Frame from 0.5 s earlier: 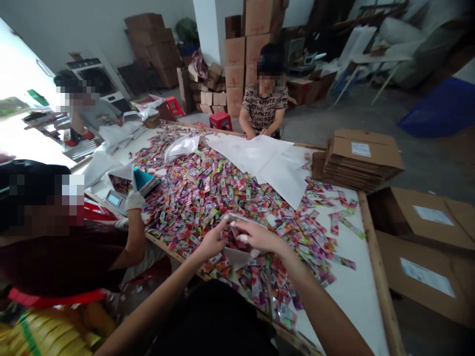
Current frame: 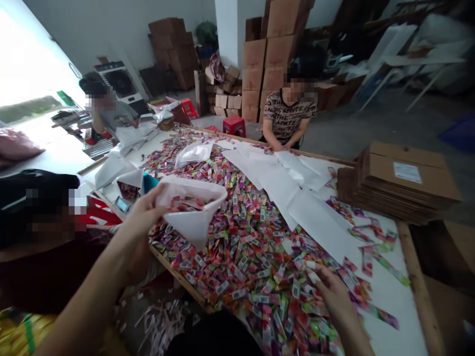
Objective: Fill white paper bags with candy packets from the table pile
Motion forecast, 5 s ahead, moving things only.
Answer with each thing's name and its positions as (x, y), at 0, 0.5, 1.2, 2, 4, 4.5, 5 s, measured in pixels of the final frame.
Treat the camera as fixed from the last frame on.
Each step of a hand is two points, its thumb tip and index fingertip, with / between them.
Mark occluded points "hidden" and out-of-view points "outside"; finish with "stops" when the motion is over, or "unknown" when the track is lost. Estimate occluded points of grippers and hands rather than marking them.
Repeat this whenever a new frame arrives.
white paper bag: (210, 223) (189, 190) (189, 191) hidden hidden hidden hidden
white paper bag: (323, 225) (322, 213) (316, 301) (216, 319) (254, 298) (265, 314) (247, 282)
right hand: (307, 271)/(305, 264) (300, 226)/(305, 215) (324, 302)/(322, 312) (214, 307)/(217, 281) unknown

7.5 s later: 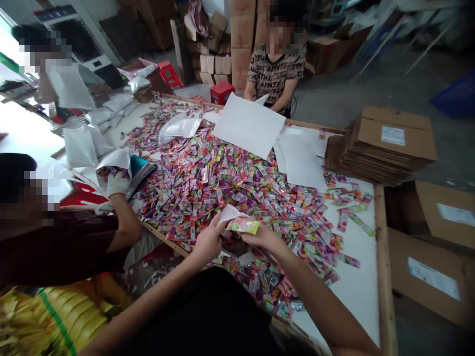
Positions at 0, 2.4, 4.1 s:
white paper bag: (232, 238) (245, 242) (180, 172)
left hand: (217, 237)/(228, 221) (218, 254)/(224, 223) (176, 165)/(176, 160)
right hand: (233, 228)/(228, 222) (267, 209)/(263, 205) (270, 215)/(267, 213)

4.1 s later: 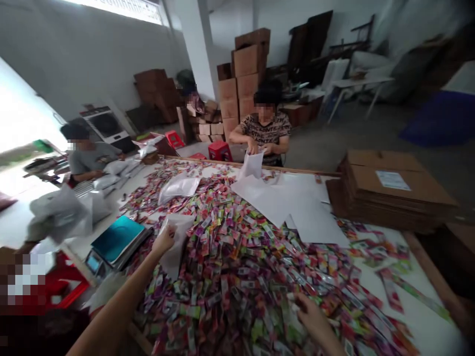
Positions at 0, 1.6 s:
white paper bag: (316, 219) (194, 334)
left hand: (171, 236)/(172, 229) outside
right hand: (292, 299)/(286, 294) outside

